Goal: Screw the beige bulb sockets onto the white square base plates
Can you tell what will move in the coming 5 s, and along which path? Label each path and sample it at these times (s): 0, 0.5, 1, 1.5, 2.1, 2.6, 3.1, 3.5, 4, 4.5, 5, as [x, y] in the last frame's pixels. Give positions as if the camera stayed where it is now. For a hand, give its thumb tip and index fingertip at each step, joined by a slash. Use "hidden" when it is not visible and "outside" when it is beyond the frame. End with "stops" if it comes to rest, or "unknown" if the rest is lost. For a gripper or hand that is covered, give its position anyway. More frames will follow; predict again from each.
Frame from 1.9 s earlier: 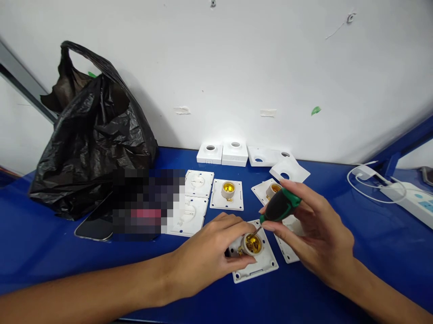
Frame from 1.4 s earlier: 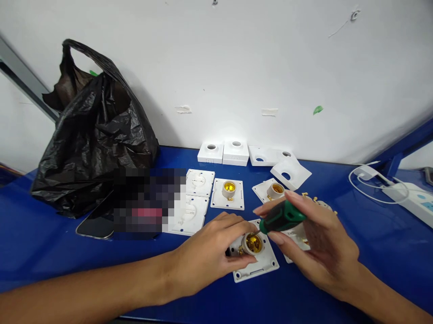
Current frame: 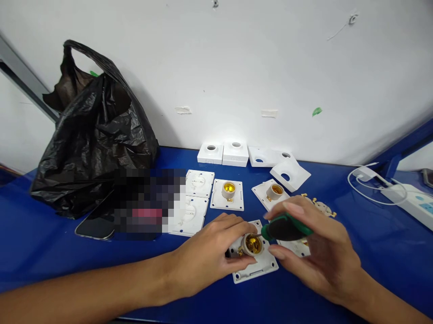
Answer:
green and black screwdriver: [280, 229] [285, 219] [283, 231] [292, 236] [296, 242] [319, 250] [310, 250] [302, 250] [313, 245] [318, 257] [317, 258]
beige bulb socket on white square base plate: [252, 250] [252, 249] [254, 250] [252, 252] [248, 252] [249, 252] [249, 252] [250, 257] stops
left hand: [253, 261]/[259, 237] [253, 263]/[258, 238] [252, 258]/[264, 240] [255, 262]/[258, 244] [257, 264]/[248, 246] [254, 264]/[248, 245] [255, 264]/[248, 245] [258, 272]/[251, 251] [259, 272]/[250, 252] stops
right hand: [271, 239]/[290, 205] [276, 230]/[299, 196] [278, 243]/[291, 203] [277, 239]/[298, 212] [281, 241]/[299, 215] [298, 246]/[336, 224] [292, 249]/[304, 237] [287, 247]/[299, 223] [290, 249]/[316, 220] [295, 265]/[288, 252] [290, 257]/[289, 251]

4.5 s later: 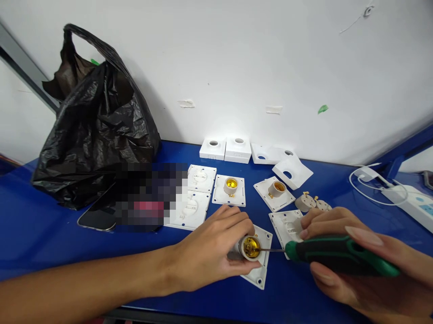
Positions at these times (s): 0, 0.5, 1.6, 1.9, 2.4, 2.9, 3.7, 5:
green and black screwdriver: [323, 253] [321, 254] [318, 250] [320, 251] [333, 260] [332, 259] [323, 255] [313, 251]
right hand: [298, 260]/[292, 247] [293, 252]/[293, 246] [290, 250]/[292, 232] [292, 251]/[294, 236] [302, 265]/[305, 251] [302, 263]/[304, 247] [296, 259]/[299, 251] [292, 246]/[297, 245]

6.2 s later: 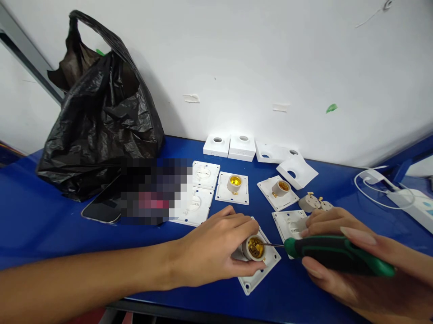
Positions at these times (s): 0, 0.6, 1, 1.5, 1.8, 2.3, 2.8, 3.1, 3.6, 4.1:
green and black screwdriver: [321, 251] [313, 249] [312, 249] [312, 249] [312, 251] [311, 253] [315, 259] [318, 263] [319, 264] [321, 266]
left hand: [263, 270]/[251, 250] [264, 270]/[252, 252] [265, 271]/[254, 249] [264, 271]/[261, 245] stops

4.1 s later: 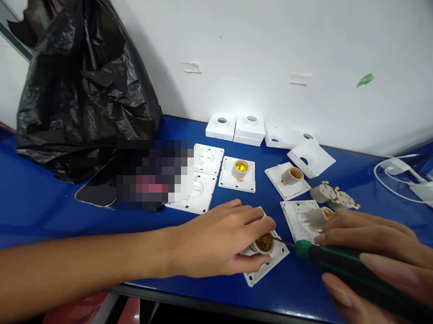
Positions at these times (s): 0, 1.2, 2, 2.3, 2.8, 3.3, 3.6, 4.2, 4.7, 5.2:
right hand: [321, 263]/[320, 267] [322, 265]/[321, 269] [318, 270]/[322, 268] [321, 263]/[318, 269] [328, 258]/[320, 266] [311, 268]/[318, 266] [312, 273]/[312, 272] [315, 275]/[316, 267] [297, 277]/[306, 259] [316, 268]/[315, 269]

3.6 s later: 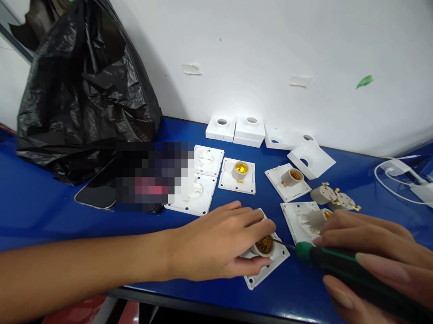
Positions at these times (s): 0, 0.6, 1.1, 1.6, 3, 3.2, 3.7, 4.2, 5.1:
green and black screwdriver: [342, 268] [342, 269] [341, 269] [340, 268] [338, 264] [337, 262] [334, 259] [334, 258] [333, 256]
right hand: [314, 275]/[314, 275] [316, 278]/[317, 270] [298, 280]/[307, 262] [317, 271]/[316, 272] [309, 268]/[309, 264] [309, 271]/[312, 265] [300, 253]/[314, 268] [304, 254]/[319, 276] [317, 258]/[314, 267]

